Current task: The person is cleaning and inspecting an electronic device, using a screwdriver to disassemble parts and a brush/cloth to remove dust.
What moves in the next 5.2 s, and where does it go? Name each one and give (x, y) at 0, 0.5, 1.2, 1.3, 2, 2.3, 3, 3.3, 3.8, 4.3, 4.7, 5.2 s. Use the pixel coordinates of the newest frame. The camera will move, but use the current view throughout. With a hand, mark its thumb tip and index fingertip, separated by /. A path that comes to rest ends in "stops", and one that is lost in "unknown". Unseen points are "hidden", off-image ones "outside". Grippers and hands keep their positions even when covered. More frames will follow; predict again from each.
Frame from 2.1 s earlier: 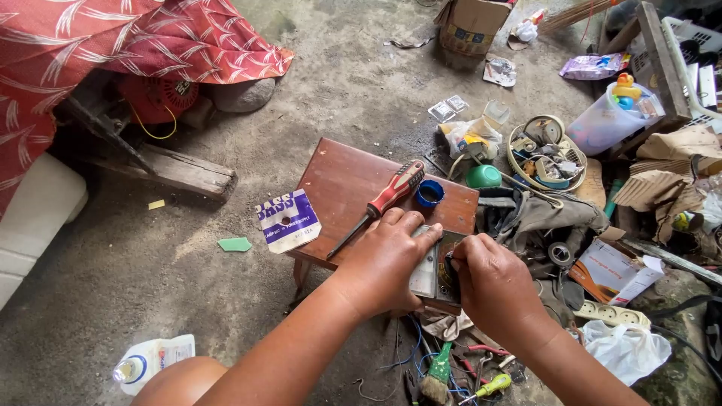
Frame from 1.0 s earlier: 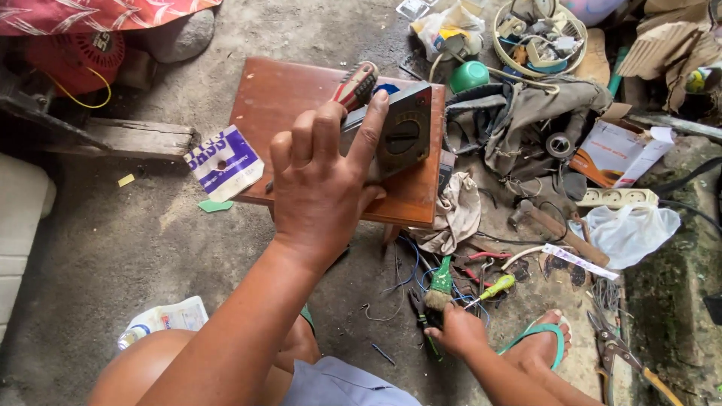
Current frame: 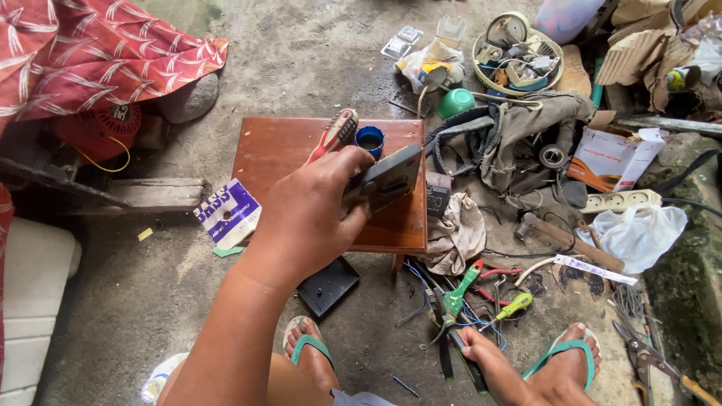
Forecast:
analog multimeter: (372, 186) (369, 192) (372, 200) (372, 200) (377, 198) (378, 201) (379, 203) (381, 203) (381, 204) (379, 199) (378, 197) (363, 182)
black and green pliers: (453, 334) (470, 352) (433, 289) (428, 279) (427, 267) (430, 263) (430, 267) (432, 266) (430, 264) (418, 261) (425, 255) (435, 271)
round black selector knob: (391, 189) (388, 198) (393, 208) (393, 208) (396, 206) (399, 209) (400, 213) (402, 212) (403, 212) (395, 208) (395, 206) (394, 224)
left hand: (354, 210)/(367, 167) (349, 217)/(360, 175) (351, 228)/(363, 188) (353, 231)/(364, 193) (367, 224)/(363, 201) (366, 229)/(362, 207) (365, 231)/(363, 207) (366, 230)/(364, 208) (363, 231)/(364, 207) (368, 225)/(362, 203) (366, 228)/(362, 204) (350, 209)/(342, 182)
right hand: (470, 350)/(461, 352) (481, 351)/(467, 363) (439, 342)/(428, 302) (435, 327)/(426, 292) (435, 307)/(420, 297) (435, 315)/(426, 303) (437, 321)/(429, 299) (446, 326)/(436, 296) (440, 320)/(445, 285) (433, 317)/(438, 274) (433, 313)/(438, 271) (442, 329)/(443, 292)

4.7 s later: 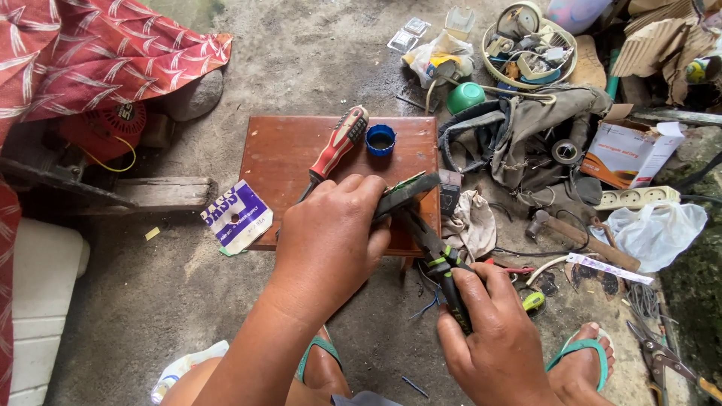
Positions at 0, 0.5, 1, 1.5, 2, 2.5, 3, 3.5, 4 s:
analog multimeter: (390, 200) (374, 184) (377, 192) (378, 221) (376, 220) (367, 230) stops
black and green pliers: (443, 265) (448, 282) (464, 290) (475, 300) (487, 278) (471, 177) (473, 174) (472, 176) (476, 182)
round black selector knob: (406, 208) (405, 225) (421, 231) (447, 246) (464, 216) (411, 141) (415, 144) (421, 135) (425, 139)
left hand: (377, 231)/(373, 206) (360, 211)/(352, 183) (368, 211)/(363, 172) (368, 198)/(361, 188) (375, 211)/(354, 173) (353, 169)/(345, 148) (355, 170)/(357, 160) (366, 162)/(367, 147) (396, 187)/(369, 150)
right hand: (447, 317)/(452, 274) (456, 333)/(456, 296) (468, 338)/(466, 309) (467, 338)/(467, 317) (479, 320)/(482, 306) (494, 220)/(473, 198) (505, 216)/(486, 192) (493, 219)/(477, 196) (491, 227)/(479, 203)

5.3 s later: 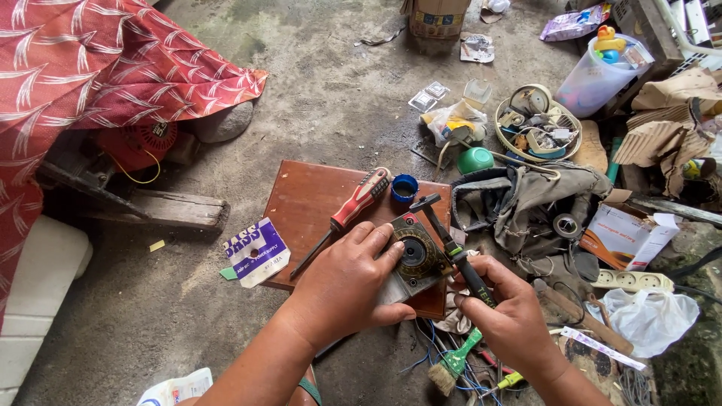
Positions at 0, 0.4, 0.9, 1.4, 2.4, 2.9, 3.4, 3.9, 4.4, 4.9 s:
black and green pliers: (457, 255) (461, 257) (460, 259) (460, 258) (455, 256) (454, 254) (468, 241) (474, 248) (485, 249) (475, 249)
round black selector knob: (424, 203) (429, 203) (428, 204) (430, 204) (428, 199) (427, 198) (443, 184) (451, 192) (464, 190) (451, 192)
left hand: (409, 313)/(397, 243) (404, 317)/(399, 235) (426, 301)/(398, 216) (421, 292)/(400, 215) (420, 306)/(416, 248) (415, 311)/(401, 270) (430, 254)/(397, 187) (433, 250)/(401, 188) (430, 335)/(416, 257) (407, 307)/(439, 256)
right hand: (462, 303)/(451, 282) (466, 301)/(455, 281) (463, 303)/(453, 282) (465, 303)/(452, 279) (453, 305)/(444, 274) (450, 304)/(442, 277) (462, 285)/(457, 259) (469, 293)/(464, 275) (479, 293)/(473, 268) (469, 294)/(462, 267)

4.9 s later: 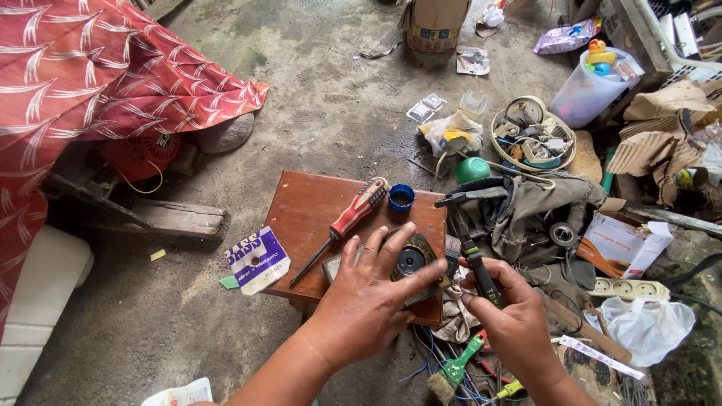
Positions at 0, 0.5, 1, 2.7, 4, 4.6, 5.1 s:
analog multimeter: (388, 273) (385, 280) (378, 281) (355, 288) stops
black and green pliers: (474, 256) (492, 266) (497, 286) outside hidden hidden hidden
round black selector knob: (450, 200) (432, 229) (433, 255) hidden (452, 320) (456, 312) (481, 312)
left hand: (408, 313)/(438, 263) (409, 320)/(403, 212) (405, 317)/(400, 207) (392, 333)/(404, 226) (450, 365)/(451, 305) (463, 376)/(455, 312) (458, 403)/(450, 329)
right hand: (468, 300)/(462, 274) (516, 313)/(498, 279) (539, 337)/(521, 294) (424, 402)/(420, 402) (455, 332)/(456, 320) (451, 326)/(451, 320) (485, 324)/(483, 311)

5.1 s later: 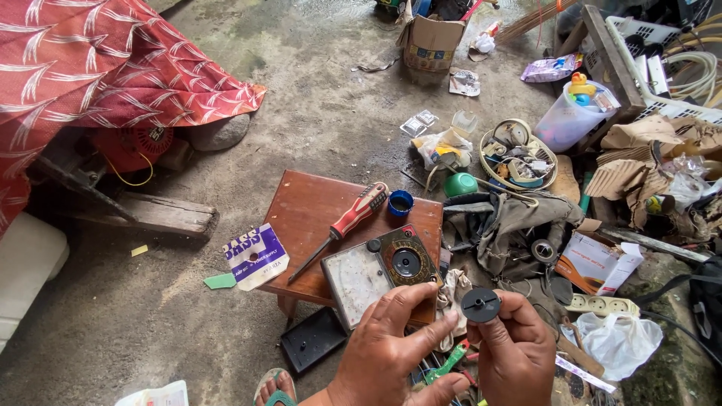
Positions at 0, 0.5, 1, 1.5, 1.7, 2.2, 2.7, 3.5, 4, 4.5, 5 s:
analog multimeter: (381, 276) (381, 276) (381, 276) (396, 266) (393, 265) (395, 269) (399, 274) stops
round black selector knob: (481, 304) (451, 330) (463, 315) (449, 309) (464, 295) (475, 300) (486, 302) (485, 303) (496, 298) (507, 290) (484, 285)
left hand: (465, 381)/(458, 314) (476, 385)/(468, 306) (463, 382)/(456, 332) (435, 308)/(408, 229) (410, 312)/(400, 217) (389, 314)/(389, 211) (392, 320)/(390, 216) stops
right hand: (484, 315)/(482, 303) (455, 332)/(451, 317) (469, 323)/(462, 313) (451, 323)/(449, 314) (466, 309)/(465, 300) (481, 307)/(474, 298) (494, 311)/(480, 296) (494, 312)/(472, 302) (498, 307)/(507, 296) (511, 301)/(512, 290) (489, 295)/(491, 285)

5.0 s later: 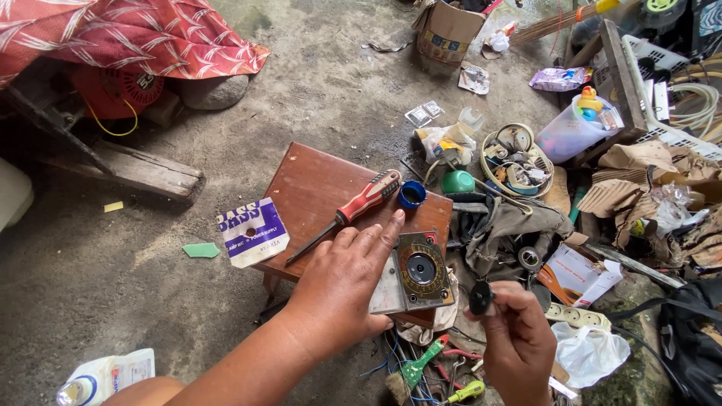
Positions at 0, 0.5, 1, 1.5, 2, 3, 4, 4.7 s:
analog multimeter: (399, 274) (396, 273) (399, 273) (400, 273) (400, 273) (400, 271) (405, 267) (418, 270)
round black selector knob: (481, 298) (419, 269) (418, 264) (419, 263) (419, 265) (418, 264) hidden hidden
left hand: (381, 325)/(396, 210) (383, 322)/(396, 206) (383, 320)/(397, 204) (382, 320)/(400, 205) (382, 321)/(399, 205) (381, 320)/(404, 201) (383, 313)/(407, 197) (386, 315)/(423, 203)
right hand: (484, 308)/(488, 298) (435, 274)/(427, 262) (438, 282)/(420, 263) (442, 283)/(421, 261) (442, 285)/(422, 262) (438, 285)/(425, 265) (416, 282)/(432, 252) (443, 275)/(443, 254)

